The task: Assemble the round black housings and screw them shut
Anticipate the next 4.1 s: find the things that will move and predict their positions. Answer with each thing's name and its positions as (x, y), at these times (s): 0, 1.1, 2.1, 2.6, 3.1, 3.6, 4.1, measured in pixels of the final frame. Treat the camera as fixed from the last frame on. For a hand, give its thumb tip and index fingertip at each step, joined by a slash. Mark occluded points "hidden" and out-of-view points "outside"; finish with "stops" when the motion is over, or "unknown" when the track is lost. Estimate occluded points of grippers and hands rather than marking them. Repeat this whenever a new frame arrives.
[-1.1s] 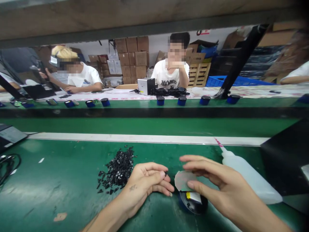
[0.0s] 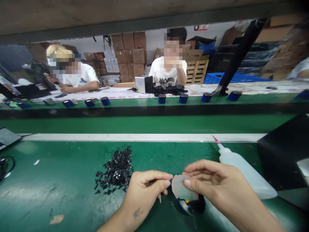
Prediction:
round black and blue housing: (190, 202) (192, 195) (199, 209) (196, 209) (193, 207) (191, 208) (187, 204)
round circuit board with grey back: (183, 188) (195, 173) (203, 210) (196, 209) (193, 205) (191, 207) (189, 202)
left hand: (170, 181)/(174, 180) (183, 183)/(187, 178) (200, 198)/(200, 190) (192, 196)/(200, 187) (191, 195)/(194, 186) (193, 194)/(200, 193) (192, 194)/(196, 190)
right hand: (181, 179)/(182, 175) (197, 182)/(195, 176) (218, 222)/(202, 208) (217, 215)/(197, 211) unknown

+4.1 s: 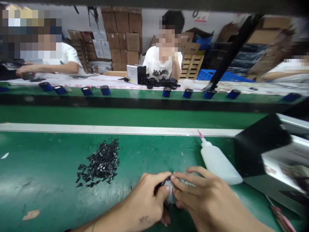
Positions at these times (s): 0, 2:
left hand: (172, 185)/(178, 181) (177, 185)/(164, 174)

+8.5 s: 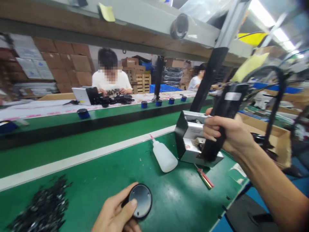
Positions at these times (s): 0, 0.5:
black electric screwdriver: (223, 121) (153, 127)
left hand: (140, 194)/(137, 185) (142, 195)/(145, 188)
right hand: (202, 121)/(207, 113) (116, 153)/(122, 143)

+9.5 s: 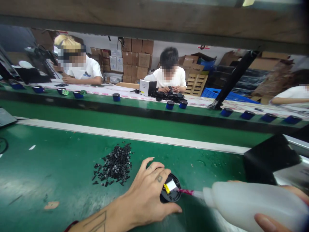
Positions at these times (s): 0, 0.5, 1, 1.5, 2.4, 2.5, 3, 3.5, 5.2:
round black and blue housing: (170, 189) (179, 196) (179, 196) (179, 196) (179, 196) (179, 196) (179, 196) (179, 196) (185, 203)
round circuit board with grey back: hidden (153, 186) (153, 186) (173, 178) (181, 189) (181, 188) (189, 198) (189, 203) hidden
small black plastic piece: hidden hidden hidden hidden (167, 177) (168, 178) (173, 193) hidden hidden
left hand: (183, 215)/(173, 177) (170, 198)/(168, 166) (112, 157)/(117, 160) (127, 156)/(131, 159) (174, 178)/(168, 177) (175, 179)/(169, 179) (174, 195)/(173, 196) (171, 198)/(173, 207) (184, 193)/(188, 184)

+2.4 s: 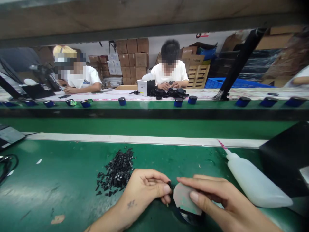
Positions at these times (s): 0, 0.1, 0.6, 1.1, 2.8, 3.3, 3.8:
round black and blue housing: (188, 208) (188, 208) (188, 208) (188, 208) (195, 212) (195, 211) (194, 208)
round circuit board with grey back: (187, 198) (186, 198) (195, 212) (196, 219) hidden hidden (192, 206)
small black plastic piece: (169, 185) (171, 187) (178, 202) hidden hidden hidden hidden
left hand: (177, 188)/(172, 185) (178, 189)/(172, 187) (180, 205)/(178, 206) (177, 208)/(180, 219) (192, 201)/(196, 189) (183, 198)/(201, 197) (184, 194)/(195, 185)
right hand: (192, 196)/(182, 180) (193, 197)/(181, 180) (199, 200)/(183, 191) (196, 200)/(182, 197) unknown

